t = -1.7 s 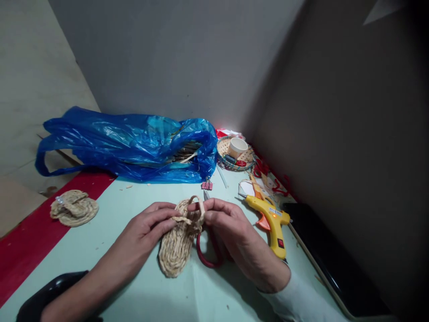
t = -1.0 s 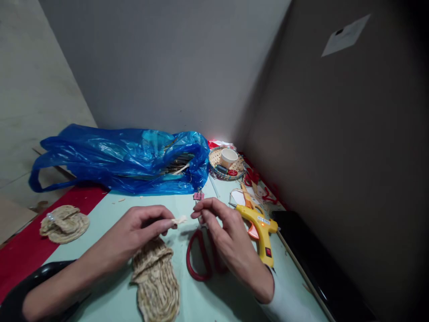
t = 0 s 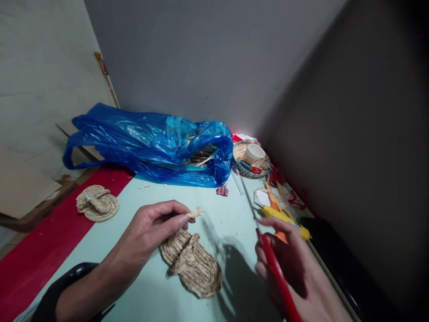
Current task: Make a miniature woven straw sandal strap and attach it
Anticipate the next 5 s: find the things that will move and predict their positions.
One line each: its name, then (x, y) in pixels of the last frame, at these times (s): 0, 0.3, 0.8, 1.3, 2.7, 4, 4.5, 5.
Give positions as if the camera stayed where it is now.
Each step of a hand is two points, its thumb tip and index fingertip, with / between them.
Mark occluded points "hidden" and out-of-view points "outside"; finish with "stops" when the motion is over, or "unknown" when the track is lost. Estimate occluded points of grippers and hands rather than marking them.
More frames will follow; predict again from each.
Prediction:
woven straw sandal with loose strap: (191, 263) (187, 264) (183, 266) (184, 264) (190, 273) (189, 260) (185, 266) (180, 278)
red-handled scissors: (263, 243) (226, 259) (208, 253) (206, 251) (243, 216) stops
left hand: (190, 215)/(190, 219) (187, 215)/(188, 218) (189, 225)/(191, 230) (190, 225)/(193, 232) (191, 211)/(196, 224) (176, 251)/(200, 260) (183, 241)/(199, 227) (185, 244)/(198, 245)
right hand: (255, 256)/(259, 226) (223, 293)/(219, 260) (202, 261)/(201, 256) (206, 261)/(203, 266) (195, 233)/(190, 219) (200, 236)/(193, 240) (196, 243)/(184, 243) (201, 233)/(194, 235)

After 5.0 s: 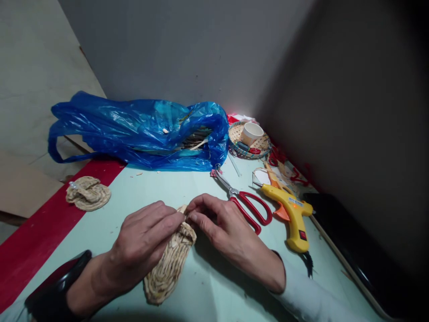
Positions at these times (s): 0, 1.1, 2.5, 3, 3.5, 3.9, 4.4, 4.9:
woven straw sandal with loose strap: (170, 258) (186, 215) (181, 209) (186, 214) (185, 213) (192, 201) (196, 181) (200, 181)
left hand: (175, 225)/(188, 225) (179, 207)/(181, 195) (184, 205)/(184, 196) (186, 202)/(180, 195) (185, 198)/(183, 186) (189, 192)/(181, 179) (191, 180)/(181, 167) (200, 186)/(191, 179)
right hand: (193, 213)/(186, 216) (193, 210)/(197, 213) (192, 219)/(189, 219) (200, 211)/(194, 218) (199, 218)/(194, 216) (206, 196)/(200, 182) (201, 192)/(202, 188) (200, 187)/(200, 184)

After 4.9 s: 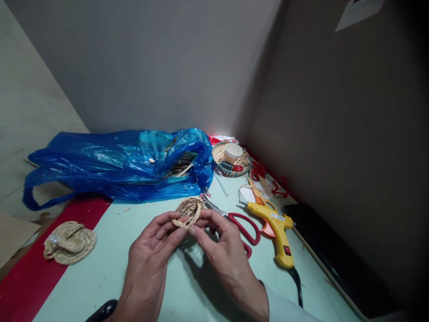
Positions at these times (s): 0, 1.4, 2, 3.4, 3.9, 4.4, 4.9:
woven straw sandal with loose strap: (188, 216) (180, 253) (183, 257) (181, 268) (184, 261) (186, 250) (177, 259)
left hand: (187, 222)/(178, 215) (176, 250)/(183, 241) (173, 236)/(173, 224) (180, 253)/(180, 254) (172, 235)/(167, 228) (173, 245)/(173, 235) (179, 239)/(175, 236)
right hand: (187, 223)/(187, 220) (182, 243)/(182, 243) (185, 234)/(187, 240) (184, 248)/(187, 257) (188, 239)/(191, 247) (190, 234)/(194, 240) (187, 240)/(178, 246)

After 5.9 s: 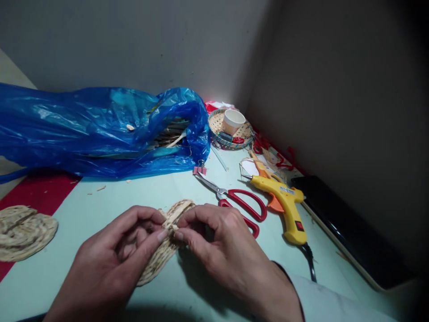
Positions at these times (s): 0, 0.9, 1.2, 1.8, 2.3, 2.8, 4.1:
woven straw sandal with loose strap: (166, 241) (165, 240) (168, 237) (173, 245) (178, 248) (178, 260) (170, 267)
yellow hot glue gun: (284, 196) (284, 196) (284, 196) (284, 196) (284, 196) (284, 196) (293, 200)
right hand: (179, 232)/(177, 240) (183, 228)/(180, 235) (181, 228)/(177, 235) (181, 222)/(174, 222) (192, 205)/(188, 222) (200, 187)/(200, 201) (296, 199)/(296, 197)

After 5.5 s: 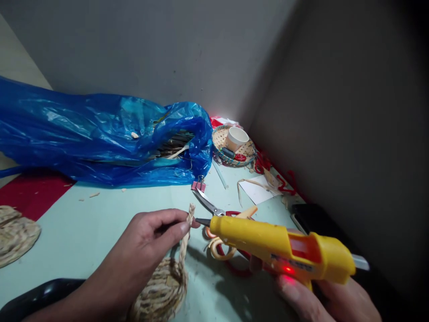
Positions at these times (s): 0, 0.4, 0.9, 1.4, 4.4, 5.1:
woven straw sandal with loose strap: (161, 290) (162, 295) (163, 294) (163, 293) (162, 298) (160, 298)
yellow hot glue gun: hidden hidden hidden (273, 256) hidden (275, 231)
left hand: (195, 223)/(200, 226) (201, 227)/(197, 234) (202, 228)/(197, 235) (203, 227)/(199, 231) (206, 231)/(200, 236) (203, 232)/(196, 237)

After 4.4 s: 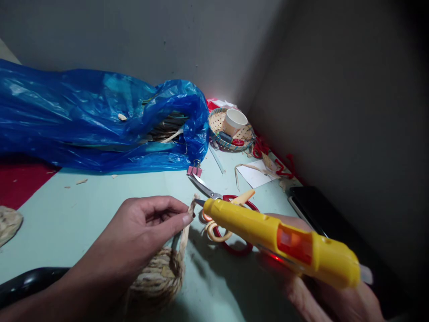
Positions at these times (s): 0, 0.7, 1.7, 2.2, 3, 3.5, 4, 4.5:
woven straw sandal with loose strap: (157, 280) (155, 281) (153, 284) (152, 280) (116, 312) (101, 301) (103, 301) (114, 290)
yellow hot glue gun: hidden (273, 212) (294, 199) (279, 204) (284, 226) stops
left hand: (202, 214)/(196, 219) (199, 215)/(193, 221) (196, 212)/(191, 217) (190, 208)/(183, 206) (155, 230)/(160, 235) (98, 220)/(111, 211) (112, 255)/(119, 259) (119, 256)/(121, 264)

